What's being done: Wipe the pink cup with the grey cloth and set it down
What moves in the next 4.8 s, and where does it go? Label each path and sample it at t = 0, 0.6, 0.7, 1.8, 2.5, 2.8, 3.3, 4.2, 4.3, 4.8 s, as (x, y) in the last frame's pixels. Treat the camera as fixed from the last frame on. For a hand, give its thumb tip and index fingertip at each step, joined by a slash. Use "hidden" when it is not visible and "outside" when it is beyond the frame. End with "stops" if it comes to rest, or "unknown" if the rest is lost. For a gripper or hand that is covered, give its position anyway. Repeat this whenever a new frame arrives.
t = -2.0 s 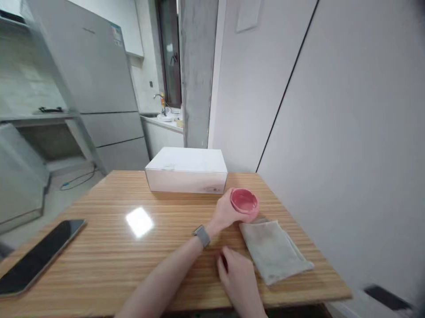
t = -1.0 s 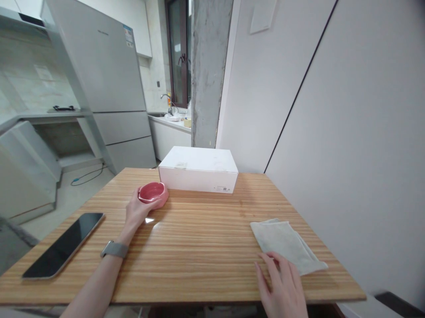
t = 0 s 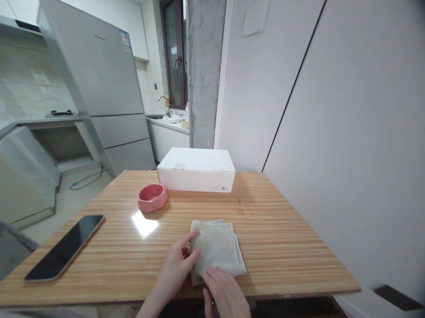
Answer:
grey cloth: (216, 249) (133, 248) (133, 249) (130, 234) stops
left hand: (200, 248)/(197, 231) (114, 248)/(113, 237) (118, 246)/(115, 233) (199, 250)/(199, 258) (198, 253)/(202, 259) (198, 257)/(203, 263) (199, 258)/(202, 265) (194, 248)/(195, 257) (180, 224)/(178, 224) (166, 197)/(159, 188)
right hand: (213, 288)/(203, 274) (246, 271)/(241, 258) (243, 266)/(239, 255) (230, 199)/(229, 195) (214, 249)/(210, 252) (213, 252)/(209, 261) (211, 254)/(208, 264) stops

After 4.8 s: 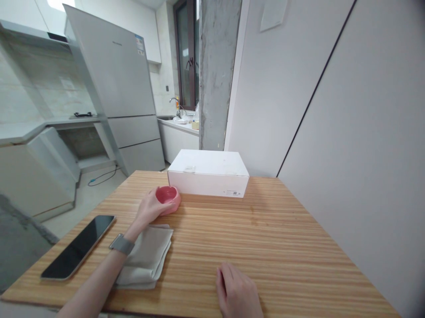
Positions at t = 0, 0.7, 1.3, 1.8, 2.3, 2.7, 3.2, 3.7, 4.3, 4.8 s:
pink cup: (168, 199) (212, 204) (211, 206) (211, 206) (211, 206) (214, 205) (212, 218) (203, 211) (208, 214) (210, 214)
grey cloth: (146, 258) (146, 258) (139, 261) (180, 261) (258, 260) (241, 197) (229, 201) (214, 204) (225, 209) (224, 208)
left hand: (176, 202)/(169, 192) (217, 211)/(213, 192) (141, 311)/(148, 260) unknown
right hand: (222, 271)/(219, 278) (221, 271)/(220, 282) (221, 270)/(221, 282) (216, 278)/(212, 293) (260, 249)/(252, 244) (233, 200)/(232, 199) unknown

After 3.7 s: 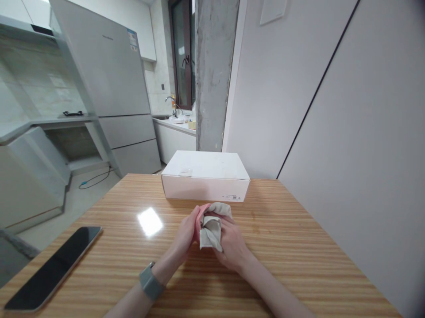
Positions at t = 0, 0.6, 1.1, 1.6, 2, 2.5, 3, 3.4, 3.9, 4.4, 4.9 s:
pink cup: (200, 221) (206, 224) (208, 225) (198, 238) (212, 226) (198, 239) (210, 227) (199, 243) (212, 225) (211, 229) (202, 238)
grey cloth: (214, 225) (227, 230) (226, 230) (221, 251) (236, 233) (223, 255) (233, 240) (221, 257) (235, 237) (231, 240) (222, 255)
left hand: (201, 206)/(211, 207) (201, 205)/(216, 211) (206, 211)/(215, 212) (202, 209)/(214, 217) (209, 220)/(219, 217) (202, 210)/(214, 221) (210, 219)/(216, 218) (208, 216)/(216, 222) (211, 218)/(218, 216) (207, 217)/(216, 217) (206, 214)/(215, 220)
right hand: (208, 242)/(200, 227) (214, 247)/(207, 238) (215, 241)/(211, 239) (209, 259)/(203, 248) (225, 242)/(220, 238) (209, 263)/(201, 246) (220, 250)/(215, 246) (209, 267)/(202, 254) (221, 249)/(215, 236) (221, 250)/(216, 246) (214, 263)/(206, 248)

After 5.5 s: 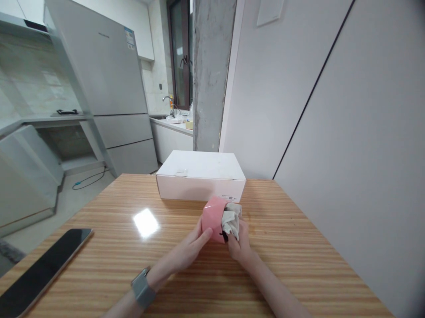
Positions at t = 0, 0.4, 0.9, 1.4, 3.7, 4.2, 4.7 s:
pink cup: (213, 218) (196, 241) (213, 223) (200, 238) (198, 220) (213, 230) (207, 217)
grey cloth: (231, 220) (212, 254) (231, 233) (217, 251) (219, 212) (224, 205) hidden
left hand: (211, 227)/(217, 215) (202, 214)/(211, 223) (210, 227)/(218, 220) (203, 215)/(212, 220) (187, 206)/(200, 202) (209, 236)/(211, 209) (208, 222)/(197, 201)
right hand: (227, 230)/(221, 233) (208, 262)/(199, 248) (225, 243)/(221, 244) (209, 267)/(201, 250) (219, 222)/(212, 217) (233, 205)/(223, 203) unknown

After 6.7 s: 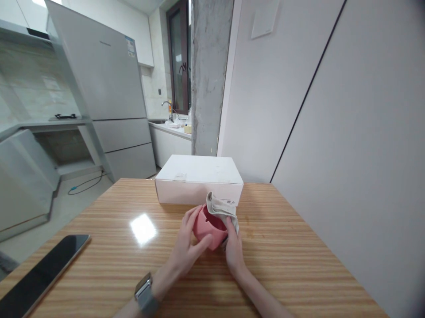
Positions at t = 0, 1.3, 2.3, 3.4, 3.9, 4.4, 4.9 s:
pink cup: (211, 227) (209, 232) (207, 230) (209, 222) (196, 215) (203, 217) (210, 220)
grey cloth: (223, 209) (220, 208) (220, 208) (225, 209) (226, 212) (226, 213) (231, 213)
left hand: (212, 235)/(203, 207) (213, 249)/(203, 204) (213, 244)/(203, 206) (211, 236)/(198, 203) (200, 218)/(190, 205) unknown

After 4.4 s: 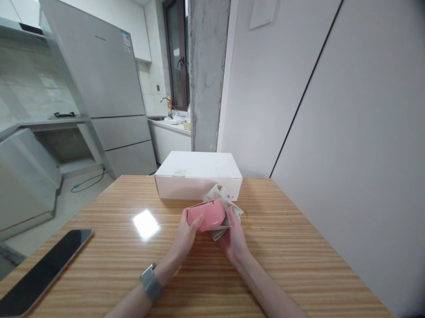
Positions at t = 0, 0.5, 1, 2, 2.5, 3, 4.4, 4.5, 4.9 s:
pink cup: (203, 211) (210, 213) (210, 222) (207, 223) (198, 217) (205, 219) (184, 207) (192, 210) (201, 217)
grey cloth: (225, 207) (230, 206) (226, 203) (223, 205) (216, 211) (222, 207) (206, 213) (219, 218) (262, 235)
right hand: (229, 204)/(216, 202) (232, 205)/(221, 199) (231, 204)/(218, 200) (226, 204)/(214, 201) (220, 213)/(213, 207) (229, 204)/(215, 202) (203, 241)/(202, 223) unknown

